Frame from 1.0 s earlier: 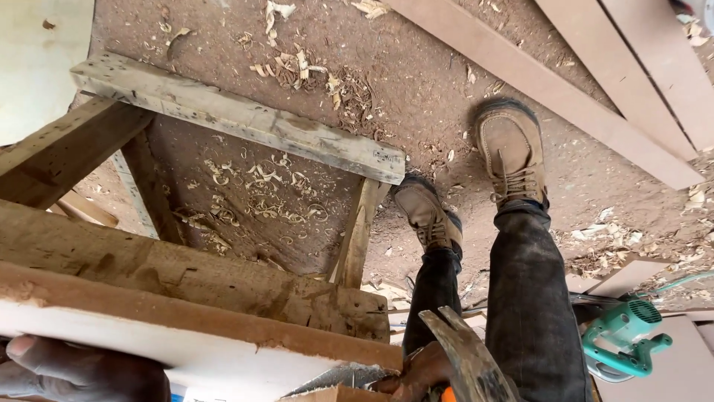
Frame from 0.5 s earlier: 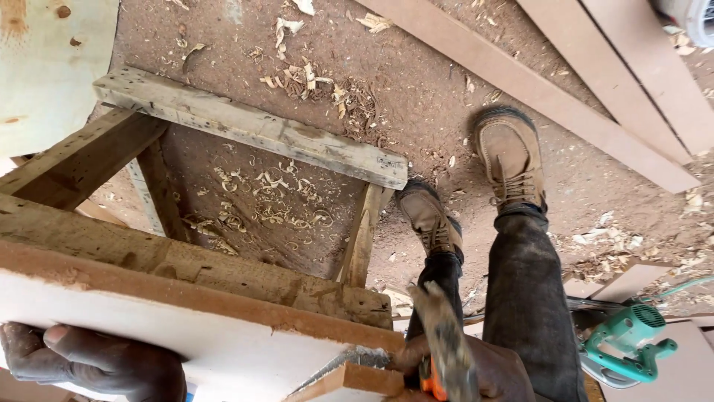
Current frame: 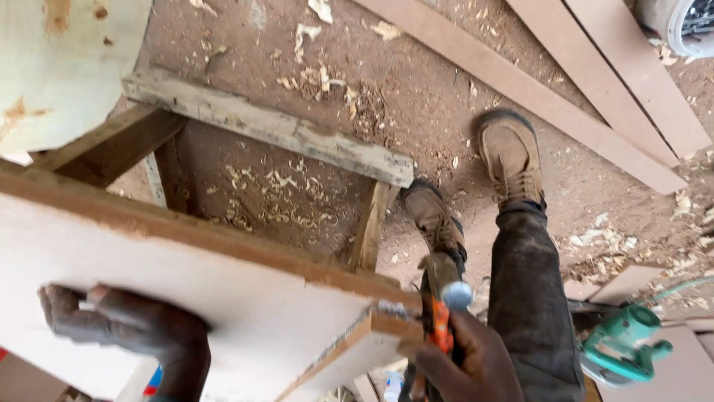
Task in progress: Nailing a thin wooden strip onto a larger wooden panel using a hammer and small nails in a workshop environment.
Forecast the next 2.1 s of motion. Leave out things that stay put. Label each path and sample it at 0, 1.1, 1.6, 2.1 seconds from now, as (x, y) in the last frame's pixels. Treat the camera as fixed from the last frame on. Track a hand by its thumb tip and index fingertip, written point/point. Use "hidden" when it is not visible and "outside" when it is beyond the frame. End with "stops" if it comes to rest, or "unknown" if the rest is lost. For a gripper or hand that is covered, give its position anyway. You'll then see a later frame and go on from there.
claw hammer with orange and black handle: (440, 324) (430, 321) (486, 361) outside
left hand: (98, 295)/(58, 288) (369, 338)/(341, 306) (373, 375)/(346, 297) outside/(321, 356)
right hand: (406, 344)/(401, 321) (402, 325)/(396, 303) (450, 364)/(435, 331) outside

